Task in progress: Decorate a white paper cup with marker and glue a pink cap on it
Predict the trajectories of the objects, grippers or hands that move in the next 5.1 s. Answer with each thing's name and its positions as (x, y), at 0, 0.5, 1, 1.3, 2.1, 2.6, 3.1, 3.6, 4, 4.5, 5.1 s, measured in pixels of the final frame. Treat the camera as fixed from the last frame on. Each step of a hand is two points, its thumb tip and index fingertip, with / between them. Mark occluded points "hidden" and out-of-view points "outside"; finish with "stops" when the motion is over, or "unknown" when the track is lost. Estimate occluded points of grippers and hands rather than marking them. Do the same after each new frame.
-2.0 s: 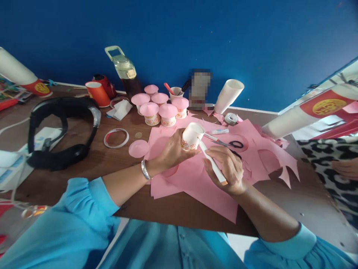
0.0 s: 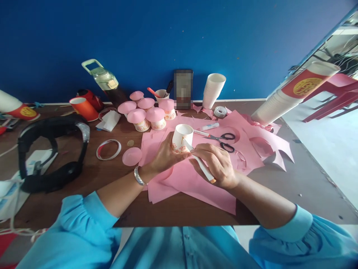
white marker with orange end: (200, 162) (202, 161) (205, 159) (206, 158) (206, 157) (205, 159) (206, 162) (195, 168) stops
left hand: (193, 152)/(181, 139) (193, 153)/(187, 140) (190, 153)/(188, 144) (190, 152)/(191, 145) (185, 152)/(187, 149) (184, 149)/(187, 149) unknown
right hand: (192, 157)/(191, 154) (195, 156)/(193, 152) (198, 153)/(195, 148) (200, 152)/(195, 147) (199, 151)/(196, 147) (197, 153)/(195, 151) (197, 157)/(194, 153) (187, 164)/(185, 159) stops

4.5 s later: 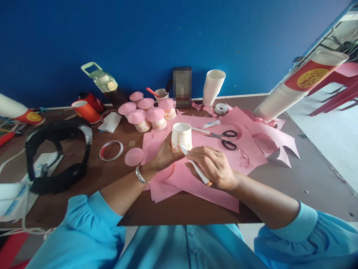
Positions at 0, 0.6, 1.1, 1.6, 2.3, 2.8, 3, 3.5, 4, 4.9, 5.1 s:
white marker with orange end: (195, 165) (195, 165) (199, 163) (202, 160) (205, 157) (207, 155) (207, 154) (204, 159) (206, 158) (208, 154) (208, 154)
left hand: (191, 151)/(184, 140) (192, 151)/(183, 137) (189, 147)/(184, 138) (188, 147)/(187, 139) (183, 146)/(187, 139) (184, 148)/(187, 144) (184, 149)/(187, 143) (190, 147)/(188, 142) (191, 149)/(188, 144) (191, 150)/(189, 144) unknown
right hand: (188, 161)/(185, 158) (189, 162)/(185, 158) (192, 158)/(188, 153) (195, 154)/(191, 150) (198, 151)/(195, 149) (200, 149)/(196, 147) (200, 150)/(195, 147) (197, 155)/(192, 151) (199, 152)/(195, 148) (201, 148)/(195, 143) (201, 148)/(195, 143)

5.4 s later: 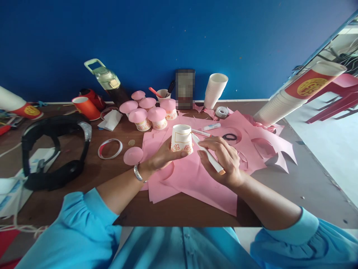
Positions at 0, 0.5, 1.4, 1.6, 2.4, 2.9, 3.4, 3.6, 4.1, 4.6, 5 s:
white marker with orange end: (209, 156) (203, 161) (206, 160) (207, 159) (207, 157) (203, 161) (199, 164) (199, 165) (205, 161) stops
left hand: (191, 151)/(189, 145) (192, 150)/(189, 142) (193, 150)/(188, 144) (192, 151)/(189, 144) (192, 150)/(191, 143) (193, 150)/(189, 144) (193, 152)/(189, 141) (192, 153)/(190, 140) (194, 151)/(190, 141) (194, 151)/(192, 138) (194, 151)/(189, 143)
right hand: (201, 149)/(197, 146) (197, 155)/(193, 153) (199, 155)/(195, 150) (201, 153)/(196, 148) (200, 151)/(196, 148) (198, 155)/(192, 149) (194, 160)/(188, 155) (193, 161)/(188, 156) (199, 154)/(193, 150) (199, 152)/(196, 149) (198, 154)/(193, 151)

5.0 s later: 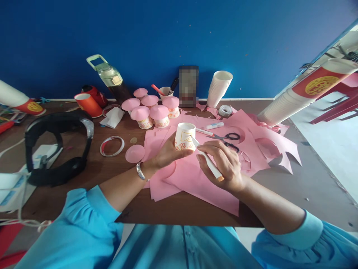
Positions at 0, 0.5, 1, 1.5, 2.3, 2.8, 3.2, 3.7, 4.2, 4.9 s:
white marker with orange end: (208, 160) (204, 164) (201, 166) (209, 161) (205, 162) (201, 165) (209, 161) stops
right hand: (201, 153)/(197, 150) (197, 157)/(193, 154) (195, 160)/(190, 157) (202, 154)/(196, 148) (199, 156)/(193, 151) (195, 158)/(192, 156) (201, 154)/(197, 151) stops

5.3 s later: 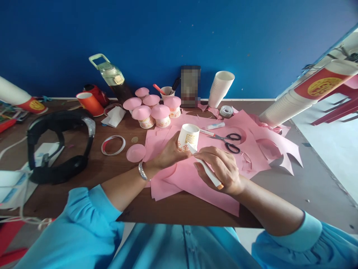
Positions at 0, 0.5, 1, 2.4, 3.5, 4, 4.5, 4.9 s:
white marker with orange end: (205, 167) (213, 159) (213, 156) (205, 164) (210, 157) (208, 161) (207, 163) (206, 164)
left hand: (197, 153)/(192, 139) (189, 146)/(192, 140) stops
right hand: (198, 161)/(194, 156) (206, 154)/(201, 148) (206, 151)/(201, 145) (198, 157)/(194, 154) (204, 151)/(199, 147) (201, 154)/(197, 151) (201, 159)/(196, 154) (200, 159)/(194, 153)

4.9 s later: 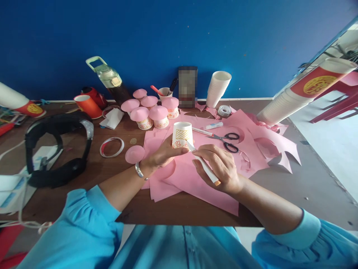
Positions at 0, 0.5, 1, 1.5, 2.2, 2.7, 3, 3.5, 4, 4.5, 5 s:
white marker with orange end: (204, 164) (202, 168) (214, 154) (213, 154) (211, 155) (211, 155) (211, 157) (209, 157) (209, 156) (207, 159) (207, 159)
left hand: (190, 148)/(192, 138) (191, 149)/(193, 138) (186, 148)/(190, 140) (187, 150)/(190, 147) (191, 150)/(192, 143) stops
right hand: (198, 159)/(192, 154) (196, 162)/(190, 158) (205, 148)/(203, 144) (205, 149)/(201, 145) (203, 149)/(199, 146) (203, 150)/(199, 146) (204, 152)/(199, 148) (202, 153)/(196, 147) (202, 152)/(196, 146) (201, 155)/(195, 150) (201, 154)/(195, 148)

